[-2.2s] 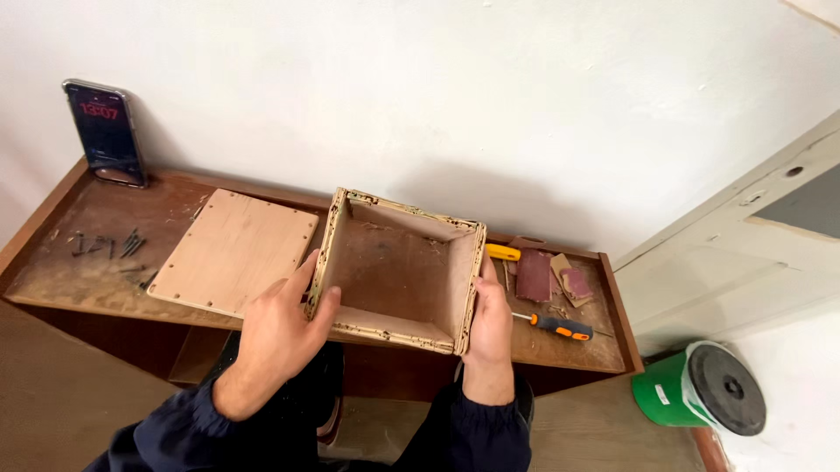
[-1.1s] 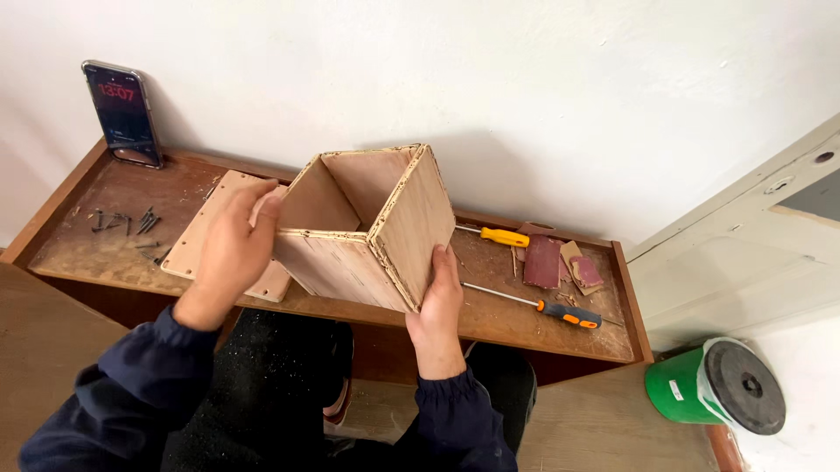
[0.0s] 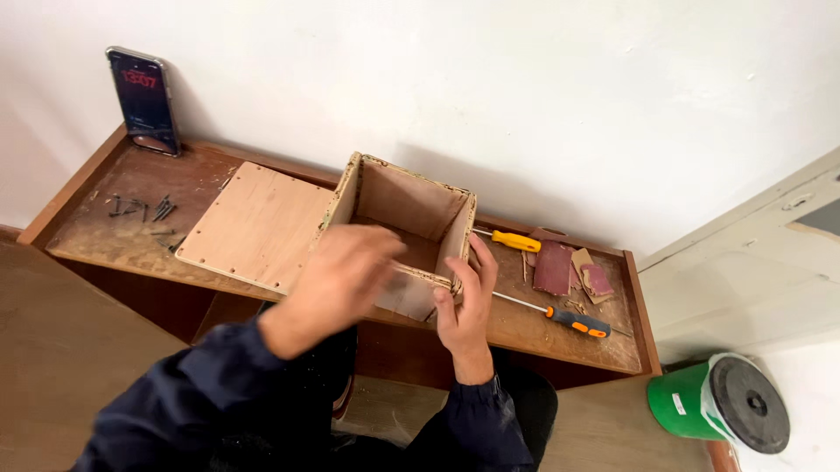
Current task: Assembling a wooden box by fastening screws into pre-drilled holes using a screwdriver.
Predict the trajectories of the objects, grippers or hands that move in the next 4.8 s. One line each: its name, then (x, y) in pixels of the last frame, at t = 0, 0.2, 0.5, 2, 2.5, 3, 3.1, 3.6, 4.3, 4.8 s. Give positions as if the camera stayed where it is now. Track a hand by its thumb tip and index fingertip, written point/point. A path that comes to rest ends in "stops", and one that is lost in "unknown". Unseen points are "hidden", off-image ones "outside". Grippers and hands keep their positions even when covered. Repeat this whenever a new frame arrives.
open plywood box frame: (398, 233) (392, 240) (392, 240) (435, 238) (431, 238) (432, 236) (426, 234) (424, 237) (417, 229) (417, 229)
square plywood panel with holes: (256, 228) (256, 228) (249, 232) (307, 231) stops
grey and orange screwdriver: (563, 316) (563, 316) (563, 316) (563, 316) (563, 316) (563, 316) (563, 316) (563, 316) (563, 316) (631, 324)
bunch of small brass screws: hidden hidden (226, 181) (246, 172) (244, 171) hidden hidden hidden hidden hidden
left hand: (394, 271)/(395, 249) (276, 226)/(247, 203) (266, 234)/(215, 203) (238, 181)/(231, 174) (227, 177)/(219, 175) (246, 175)/(240, 173) (243, 176)/(240, 173) (406, 177)/(411, 170) (518, 263)/(513, 262) (539, 273)/(542, 268)
right hand: (436, 294)/(448, 256) (435, 290)/(444, 264) (437, 292)/(443, 269) (495, 275)/(490, 269) (488, 276)/(485, 269) (486, 275)/(482, 268) (480, 275)/(478, 266) (495, 289)/(492, 256) (590, 321)/(601, 317) (592, 336)/(606, 318)

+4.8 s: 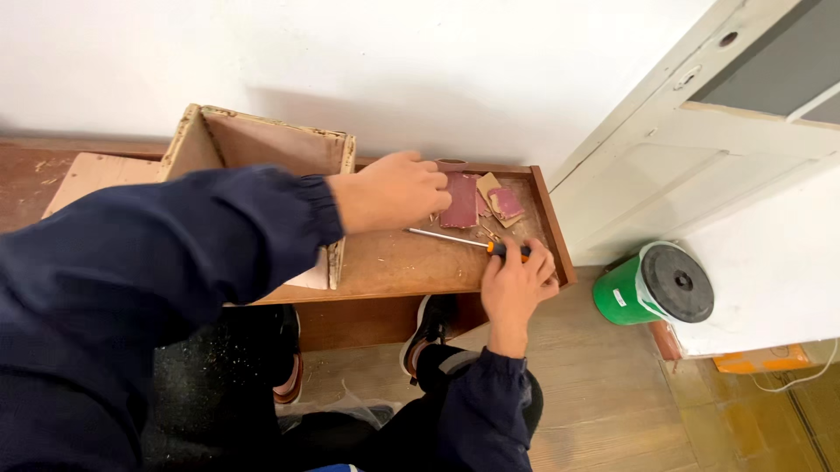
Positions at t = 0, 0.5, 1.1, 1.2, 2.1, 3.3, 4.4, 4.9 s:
open plywood box frame: (269, 155) (269, 155) (269, 155) (269, 155) (269, 155) (269, 155) (248, 194) (248, 194)
grey and orange screwdriver: (504, 249) (483, 262) (456, 281) (459, 280) (454, 288) (480, 291) stops
small brass screw: hidden (268, 281) (302, 284) (290, 282) (304, 300) (360, 258) stops
left hand: (425, 213)/(426, 206) (281, 286)/(282, 281) (299, 282)/(304, 281) (297, 284)/(300, 280) (294, 300)/(301, 297) (372, 268)/(379, 250) (324, 262)/(319, 254) (325, 259)/(319, 254)
right hand: (498, 265)/(509, 243) (474, 269)/(476, 254) (441, 289)/(440, 272) (442, 288)/(442, 271) (440, 300)/(438, 279) (499, 281)/(494, 280) (505, 284)/(502, 289) (507, 285)/(505, 290)

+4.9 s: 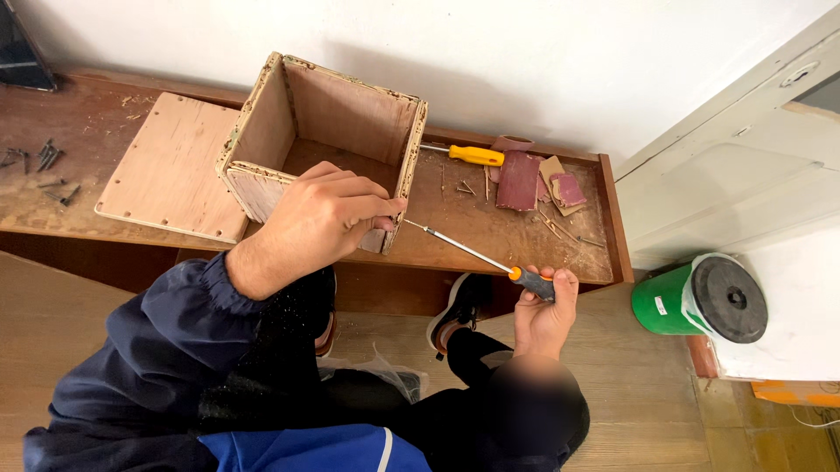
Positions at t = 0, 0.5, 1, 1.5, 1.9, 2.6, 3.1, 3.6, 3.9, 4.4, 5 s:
grey and orange screwdriver: (526, 279) (527, 279) (536, 278) (542, 267) (539, 265) (543, 266) (540, 267) (543, 259) (540, 261) stops
right hand: (565, 273)/(562, 278) (566, 273)/(563, 278) (585, 272)/(583, 279) (618, 276)/(603, 267) (607, 278)/(587, 263) (612, 279)/(598, 264) (625, 283)/(587, 255) (606, 278)/(607, 246) (616, 287)/(599, 255) (610, 281)/(595, 266) (610, 282)/(594, 266)

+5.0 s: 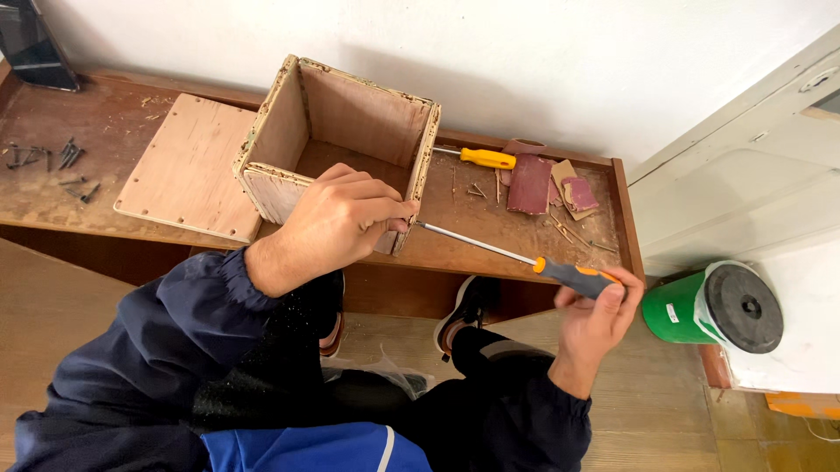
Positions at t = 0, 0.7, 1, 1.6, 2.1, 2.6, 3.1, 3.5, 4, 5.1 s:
open plywood box frame: (340, 149) (339, 150) (341, 150) (341, 150) (340, 150) (340, 150) (341, 151) (341, 150) (343, 148) (340, 177)
grey and orange screwdriver: (553, 270) (550, 272) (551, 269) (552, 269) (551, 271) (551, 271) (551, 272) (542, 262) (523, 231) (522, 222)
small brass screw: (419, 223) (415, 221) (416, 223) (417, 224) (416, 223) (414, 223) (416, 223) hidden hidden (465, 180)
left hand: (411, 222)/(404, 219) (410, 224)/(406, 213) (405, 226)/(411, 190) (410, 224)/(404, 219) (407, 220)/(402, 220) (408, 219)/(402, 219) (409, 218)/(403, 219) (411, 218)/(404, 218) (414, 217)/(408, 217) (431, 152)/(438, 151)
right hand: (624, 288)/(607, 272) (612, 285)/(604, 274) (620, 288)/(614, 272) (600, 286)/(612, 275) (600, 288)/(613, 279) (605, 290)/(608, 280) (618, 287)/(607, 277) (610, 268)/(593, 271) (544, 221)/(559, 224) (461, 182)/(453, 175)

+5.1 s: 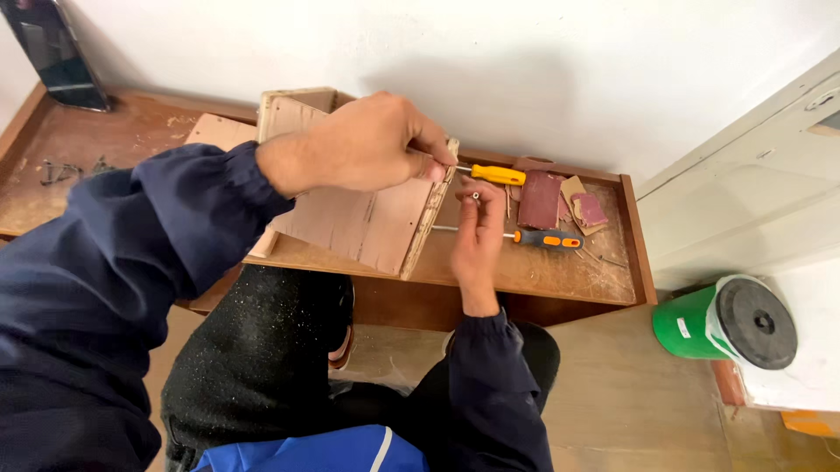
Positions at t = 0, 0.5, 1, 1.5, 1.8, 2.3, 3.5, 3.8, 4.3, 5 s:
open plywood box frame: (357, 194) (368, 152) (365, 165) (355, 150) (352, 148) stops
small brass screw: (475, 197) (449, 201) (436, 212) (442, 210) (443, 211) (439, 209) (442, 205) (442, 204) (436, 201) (430, 198)
left hand: (444, 171)/(451, 170) (454, 105)/(450, 112) (434, 99)/(415, 114) (406, 211)/(414, 207) (403, 224)/(389, 213) (414, 221)/(389, 209) (421, 217)/(397, 188) stops
right hand: (471, 198)/(464, 192) (445, 202)/(440, 197) (434, 213)/(427, 206) (444, 214)/(454, 196) (443, 213)/(452, 199) (449, 213)/(455, 204) (449, 205)/(454, 197) (451, 205)/(456, 197) (439, 200)/(444, 197) (438, 185)/(437, 202)

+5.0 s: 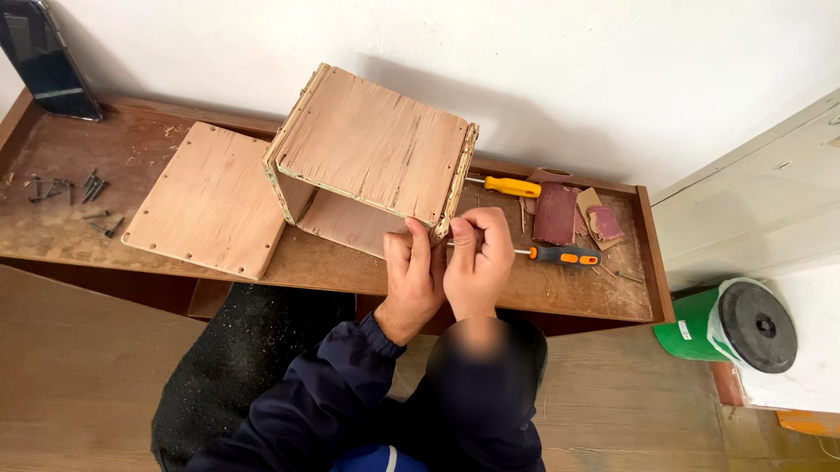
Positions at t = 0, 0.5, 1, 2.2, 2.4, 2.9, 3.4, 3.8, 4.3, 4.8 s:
grey and orange screwdriver: (547, 253) (547, 253) (547, 253) (547, 253) (547, 253) (549, 262) (582, 264) (581, 264) (614, 274) (617, 268)
left hand: (440, 240)/(416, 215) (440, 241)/(417, 215) (440, 242)/(416, 215) (439, 242)/(415, 216) (440, 241)/(415, 215) (442, 244)/(410, 217) (446, 238)/(435, 217) (445, 237)/(437, 217) (445, 241)/(437, 221) (446, 242)/(440, 223)
right hand: (462, 212)/(460, 227) (482, 217)/(455, 241) (468, 217)/(456, 232) (466, 213)/(456, 236) (487, 220)/(462, 233) (549, 272)/(566, 248) (583, 271)/(602, 254) (583, 271)/(601, 254) (645, 292)/(684, 295) (709, 286)/(688, 260)

